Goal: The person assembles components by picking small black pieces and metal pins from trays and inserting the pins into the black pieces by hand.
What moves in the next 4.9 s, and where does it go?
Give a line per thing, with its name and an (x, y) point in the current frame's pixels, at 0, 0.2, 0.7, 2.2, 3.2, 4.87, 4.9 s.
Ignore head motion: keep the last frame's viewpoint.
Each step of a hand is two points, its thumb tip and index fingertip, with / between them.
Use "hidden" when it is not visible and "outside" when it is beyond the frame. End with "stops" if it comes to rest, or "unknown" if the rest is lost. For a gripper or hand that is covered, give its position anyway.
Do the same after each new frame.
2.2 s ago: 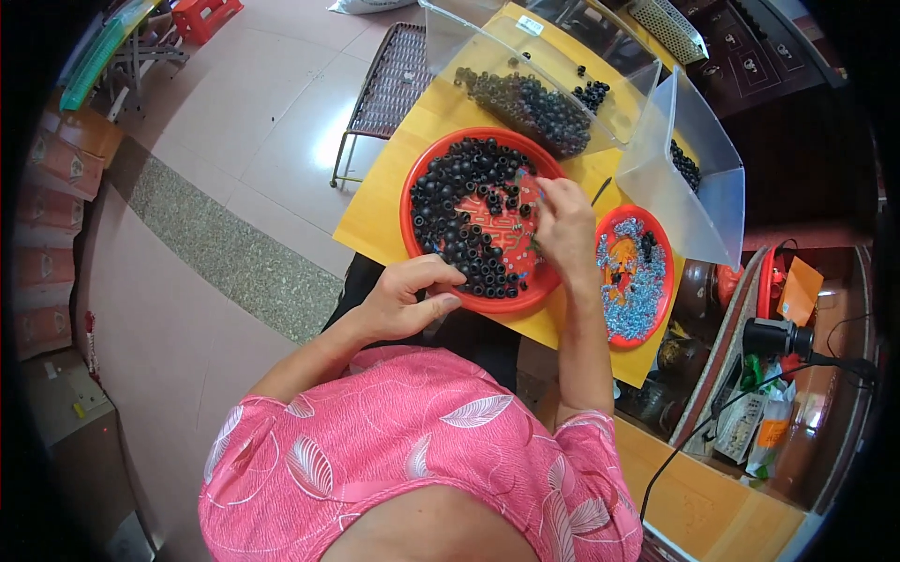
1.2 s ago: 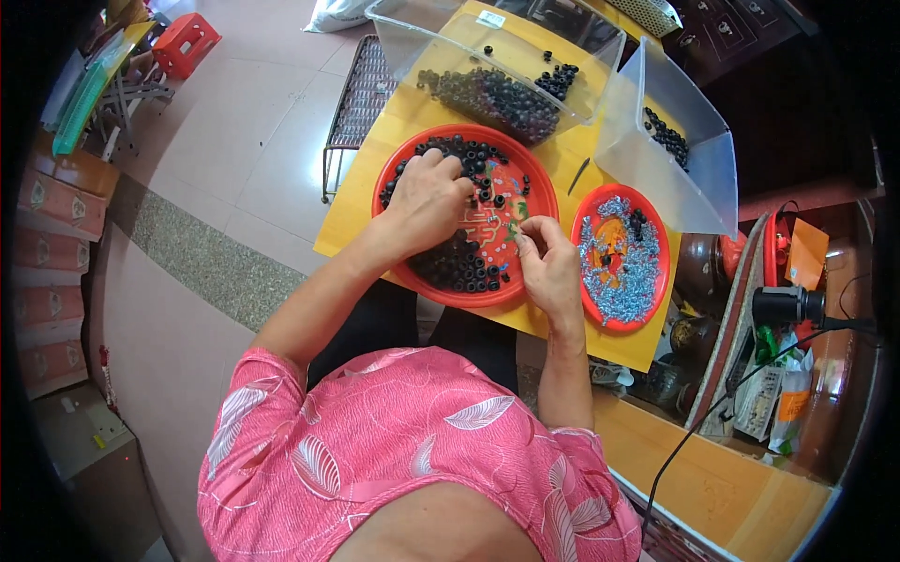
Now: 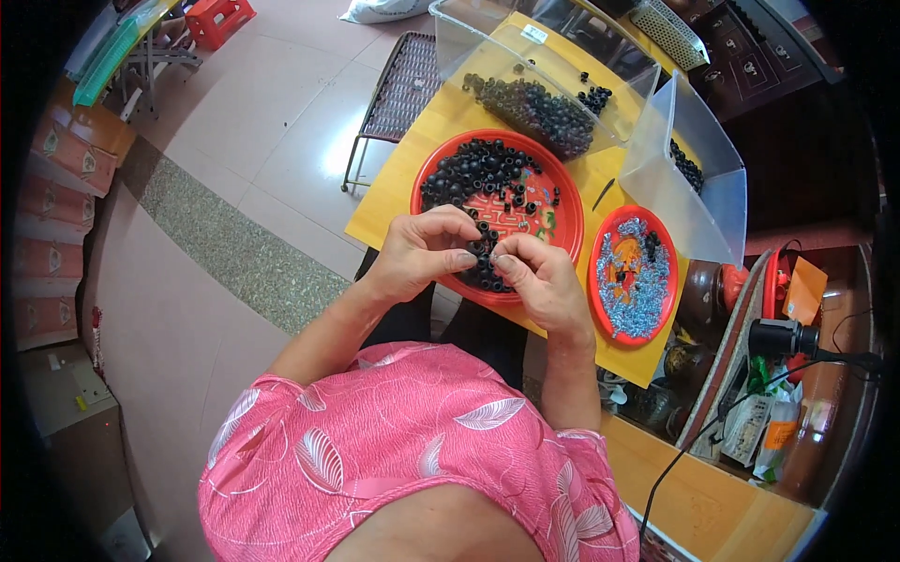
black hollow bead: (475, 249) (479, 265) (478, 269) (461, 256) (470, 251) (474, 279) (474, 279)
left hand: (471, 262)/(476, 238) (474, 275)/(481, 255) (473, 274)/(479, 260) (447, 253)/(469, 244) (457, 249)/(475, 237) (474, 286)/(482, 273) (474, 287)/(481, 274)
right hand: (500, 259)/(497, 259) (490, 266)/(489, 267) (485, 273)/(486, 283) (489, 260)/(482, 267) (523, 250)/(505, 242) (491, 276)/(485, 271) (490, 278)/(480, 272)

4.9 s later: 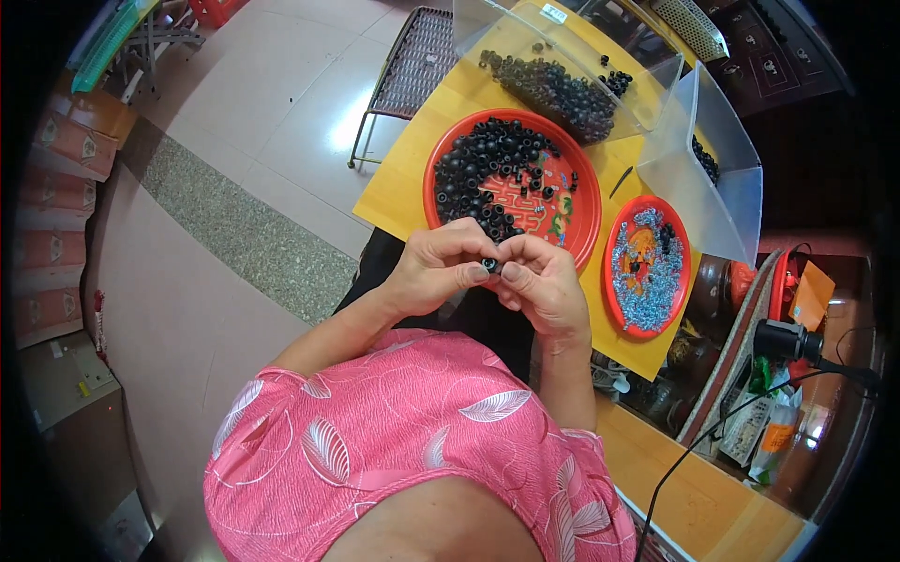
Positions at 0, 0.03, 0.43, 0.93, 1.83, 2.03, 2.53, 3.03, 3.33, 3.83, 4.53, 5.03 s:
black hollow bead: (489, 266) (489, 266) (494, 276) (503, 258) (492, 259) (487, 253) (489, 263) (491, 270) (494, 290) (531, 256) hidden hidden
left hand: (489, 273)/(497, 259) (489, 274)/(497, 261) (495, 281)/(500, 265) (502, 270)/(510, 252) (484, 266)/(492, 251) (480, 260)/(491, 246) (485, 269)/(494, 254) (491, 283)/(494, 263) (496, 301)/(505, 281) (477, 269)/(484, 243) (474, 230)/(478, 212) (525, 188)/(539, 182)
right hand: (507, 263)/(500, 257) (506, 265)/(495, 258) (509, 269)/(492, 268) (520, 258)/(503, 260) (510, 263)/(509, 259) (517, 261)/(513, 256) (508, 262)/(506, 259) (506, 271)/(492, 264) (508, 288)/(489, 283) (544, 255)/(531, 241) (538, 215)/(542, 203) (563, 231)/(566, 224)

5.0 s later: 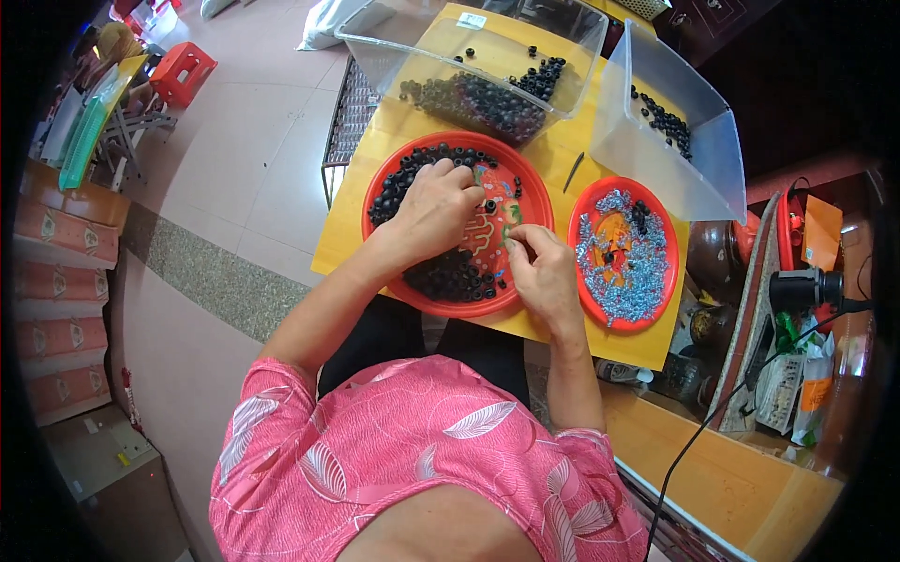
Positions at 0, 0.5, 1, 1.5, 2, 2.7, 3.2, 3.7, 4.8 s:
black hollow bead: hidden (468, 217) hidden hidden hidden (469, 252) (445, 270) (416, 264) (421, 256)
small metal spring pin: (506, 236) (501, 255) (471, 265) (483, 260) (495, 250) (498, 255) (449, 271) hidden hidden
left hand: (466, 208)/(479, 199) (461, 222)/(466, 207) (441, 266)/(452, 250) (474, 264)/(476, 255) (486, 252)/(485, 244) (460, 252)/(471, 235) (435, 275)/(443, 259) (407, 268)/(416, 249) (413, 262)/(423, 243)
right hand: (514, 242)/(516, 234) (509, 256)/(505, 249) (484, 267)/(479, 253) (493, 257)/(485, 258) (498, 253)/(498, 251) (501, 261)/(504, 253) (460, 284)/(457, 270) (470, 211)/(473, 198) (480, 267)/(475, 253)

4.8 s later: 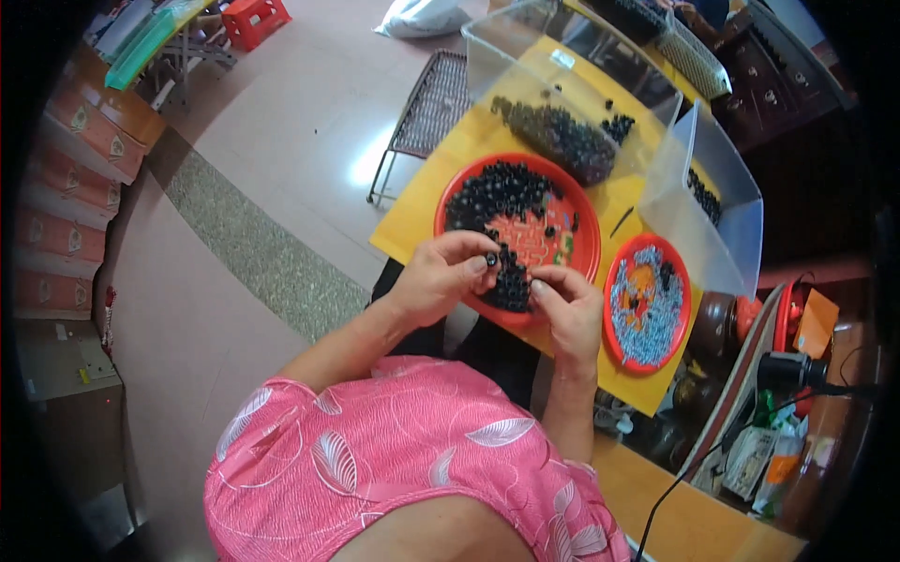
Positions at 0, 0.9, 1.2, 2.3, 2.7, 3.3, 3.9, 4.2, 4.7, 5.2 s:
black hollow bead: (491, 260) (499, 276) (501, 281) (499, 343) (512, 301) hidden hidden hidden hidden hidden
small metal spring pin: hidden hidden hidden hidden hidden (560, 279) (546, 272) (557, 268) (558, 269) (582, 283)
small black plunger piece: (530, 280) (514, 281) (509, 283) hidden hidden hidden hidden hidden hidden hidden
left hand: (483, 263)/(494, 249) (491, 283)/(501, 266) (493, 289)/(504, 272) (492, 347)/(504, 332) (498, 318)/(504, 293) (481, 306)/(488, 293) (535, 274)/(537, 269) (547, 268)/(552, 266) (554, 267)/(551, 269) (550, 255)/(552, 247)
right hand: (536, 284)/(535, 271) (522, 284)/(522, 271) (518, 289)/(518, 276) (512, 339)/(501, 329) (533, 300)/(523, 293) (571, 286)/(573, 272) (558, 278)/(560, 269) (564, 271)/(563, 261) (559, 274)/(557, 275) (579, 288)/(586, 284)

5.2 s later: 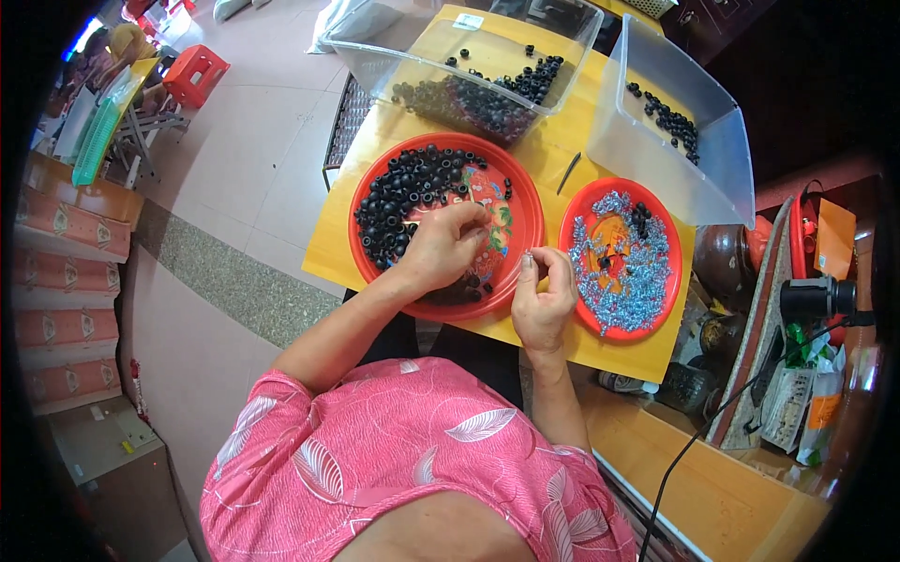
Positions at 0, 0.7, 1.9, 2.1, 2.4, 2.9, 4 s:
black hollow bead: (481, 210) (483, 210) (408, 258) (412, 267) (414, 273) (422, 268) (409, 261)
small metal spring pin: (529, 254) (525, 263) (442, 254) (426, 267) (418, 270) hidden hidden
left hand: (485, 232)/(487, 222) (479, 221)/(483, 207) (392, 254)/(409, 248) (395, 263)/(411, 255) (405, 275)/(415, 265) (417, 270)/(423, 261) (400, 267)/(408, 250)
right hand: (526, 260)/(533, 254) (525, 269)/(531, 263) (447, 265)/(451, 251) (432, 277)/(434, 266) (429, 281)/(424, 271) (431, 292)/(423, 266) (506, 198)/(511, 196)

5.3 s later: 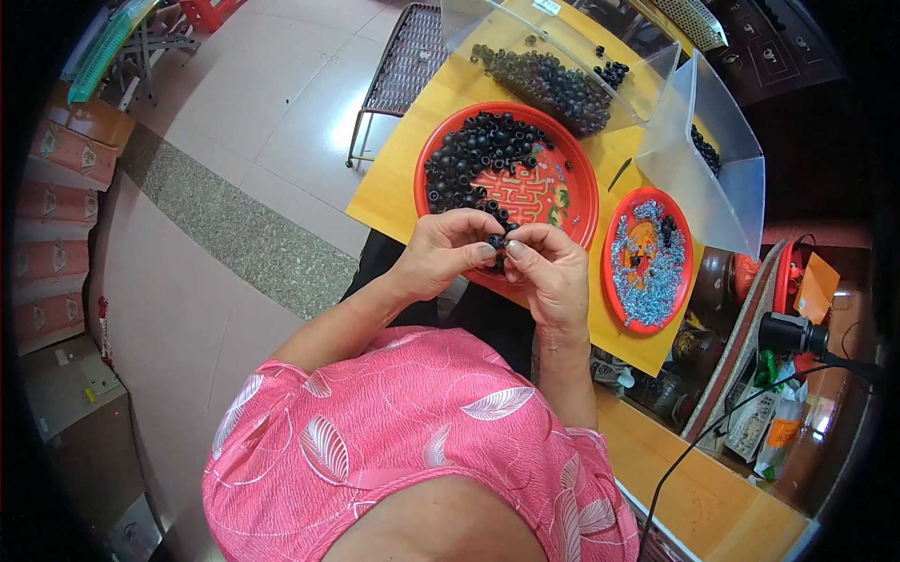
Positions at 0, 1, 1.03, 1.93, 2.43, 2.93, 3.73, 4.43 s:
black hollow bead: hidden hidden hidden hidden hidden (540, 177) (489, 238) (494, 246)
small metal spring pin: hidden hidden hidden hidden hidden (548, 239) (512, 241) (500, 248)
left hand: (491, 250)/(499, 232) (493, 290)/(501, 274) (495, 291)/(499, 274) (497, 278)/(512, 255) (510, 209)/(521, 197) (535, 185)/(542, 173) (476, 231)/(494, 222) (483, 250)/(490, 235)
right hand: (514, 246)/(513, 235) (498, 276)/(491, 273) (499, 276)/(491, 272) (584, 223)/(585, 214) (568, 227)/(566, 216) (552, 251)/(555, 240) (519, 245)/(519, 239) (501, 257)/(508, 247)

